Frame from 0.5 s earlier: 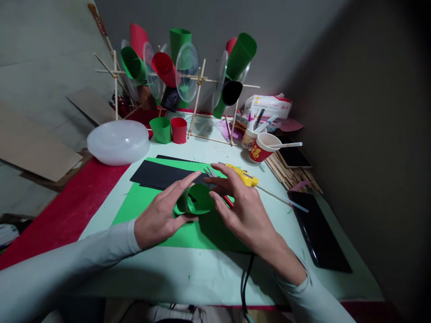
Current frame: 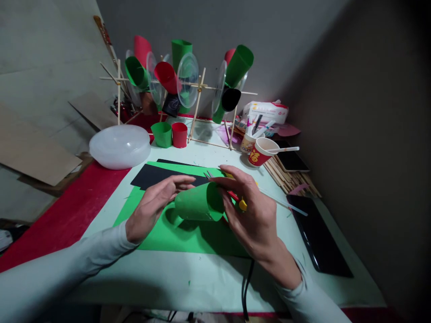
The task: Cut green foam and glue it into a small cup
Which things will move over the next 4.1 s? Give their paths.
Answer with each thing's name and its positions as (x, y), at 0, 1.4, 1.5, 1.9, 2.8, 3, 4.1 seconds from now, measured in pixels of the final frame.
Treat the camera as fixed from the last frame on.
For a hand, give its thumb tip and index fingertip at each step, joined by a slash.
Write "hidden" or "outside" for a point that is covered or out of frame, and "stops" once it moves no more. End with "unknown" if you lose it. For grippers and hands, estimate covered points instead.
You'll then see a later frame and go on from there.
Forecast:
green foam cup: (199, 203) (190, 190) (190, 188) (190, 189) (188, 182) (186, 181) (163, 155)
left hand: (175, 180)/(193, 179) (184, 190)/(163, 205) (184, 188)/(166, 204) (186, 191)/(167, 205) (184, 184)/(197, 189) (177, 181)/(196, 182) (155, 154)/(168, 155)
right hand: (223, 192)/(220, 171) (221, 190)/(218, 180) (211, 194)/(211, 186) (205, 193)/(211, 199) (207, 198)/(207, 189) (213, 197)/(209, 191) (254, 197)/(256, 203)

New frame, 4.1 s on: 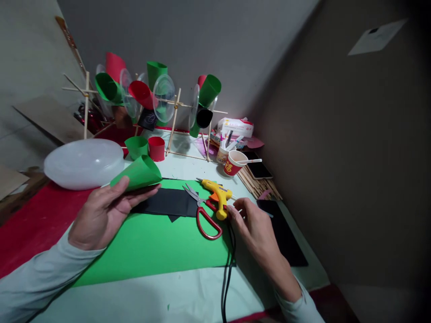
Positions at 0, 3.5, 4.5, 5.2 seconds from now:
green foam cup: (138, 174) (163, 202) (161, 201) (158, 196)
yellow hot glue gun: (218, 194) (220, 230) (209, 223) (222, 221)
left hand: (129, 174)/(144, 174) (155, 190)/(169, 208) (154, 187)/(156, 212) (152, 184)/(150, 212)
right hand: (228, 207)/(231, 212) (222, 248)/(216, 229) (207, 226)/(206, 229) (220, 229)/(212, 225)

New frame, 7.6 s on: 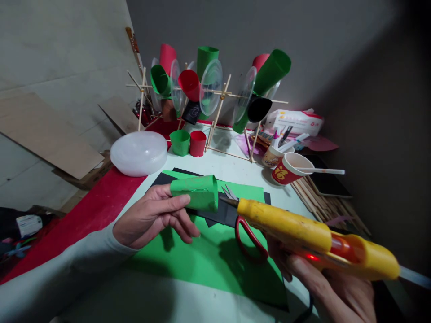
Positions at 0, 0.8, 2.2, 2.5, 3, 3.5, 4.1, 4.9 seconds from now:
green foam cup: (196, 193) (192, 195) (191, 194) (193, 198) (202, 205) (206, 209) stops
yellow hot glue gun: (317, 240) (284, 203) (282, 203) (274, 197) (271, 202) (280, 206) stops
left hand: (197, 197)/(194, 208) (191, 195)/(175, 203) (192, 194)/(174, 196) (195, 194)/(177, 197) (196, 199)/(187, 212) (198, 204)/(195, 220) (201, 204)/(196, 221) (197, 204)/(190, 220)
right hand: (282, 257)/(272, 231) (279, 214)/(256, 218) (274, 207)/(269, 220) (269, 203)/(279, 230) (271, 209)/(282, 224) (219, 215)/(224, 222) (218, 213)/(226, 202) (255, 194)/(252, 192)

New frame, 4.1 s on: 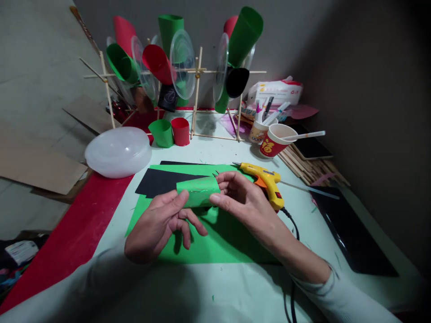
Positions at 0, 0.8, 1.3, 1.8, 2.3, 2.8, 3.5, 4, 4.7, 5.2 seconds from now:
green foam cup: (199, 192) (199, 191) (198, 189) (194, 183) (201, 192) (199, 192) (218, 207) (237, 186) (231, 195) (222, 143)
left hand: (192, 190)/(191, 207) (189, 191)/(184, 208) (178, 189)/(191, 205) (178, 187)/(179, 200) (185, 191)/(184, 218) (187, 194)/(189, 205) (197, 237)/(225, 223) (196, 196)/(189, 187) (169, 171)/(167, 162) (191, 189)/(198, 185)
right hand: (210, 195)/(218, 183) (243, 169)/(241, 168) (245, 174)/(240, 179) (238, 184)/(233, 192) (239, 185)/(241, 184) (255, 173)/(251, 177) (237, 180)/(230, 187) (254, 181)/(249, 181) (252, 175)/(251, 184) (223, 136)/(227, 130)

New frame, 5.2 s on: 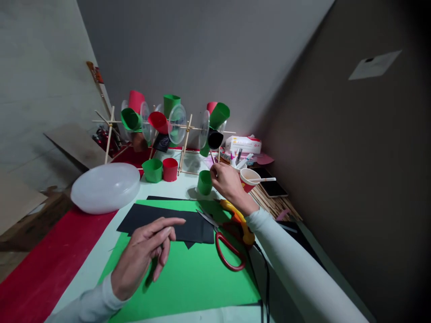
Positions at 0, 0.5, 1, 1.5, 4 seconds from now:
left hand: (177, 226)/(183, 222) (181, 230)/(180, 236) (191, 242)/(182, 255) (198, 258)/(186, 270) (196, 256)/(189, 267)
right hand: (206, 176)/(209, 171) (216, 166)/(215, 163) (192, 247)/(195, 262) (194, 251)/(195, 262) (196, 261)/(216, 277)

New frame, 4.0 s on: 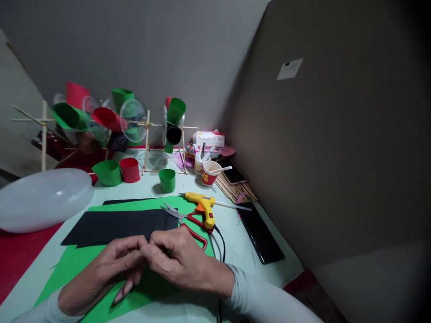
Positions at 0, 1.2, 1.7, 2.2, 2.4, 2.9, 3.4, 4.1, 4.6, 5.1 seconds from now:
green foam cup: (167, 180) (167, 180) (157, 172) (138, 212) (131, 215) (130, 211) (131, 218) (72, 214) outside (31, 209)
left hand: (149, 249)/(147, 262) (166, 180)/(167, 174) (152, 173)/(152, 173) (133, 199)/(132, 184) (123, 199)/(121, 197) (119, 199)/(126, 194) (131, 188)/(144, 190) (76, 174)/(89, 176) outside (33, 183)/(52, 186)

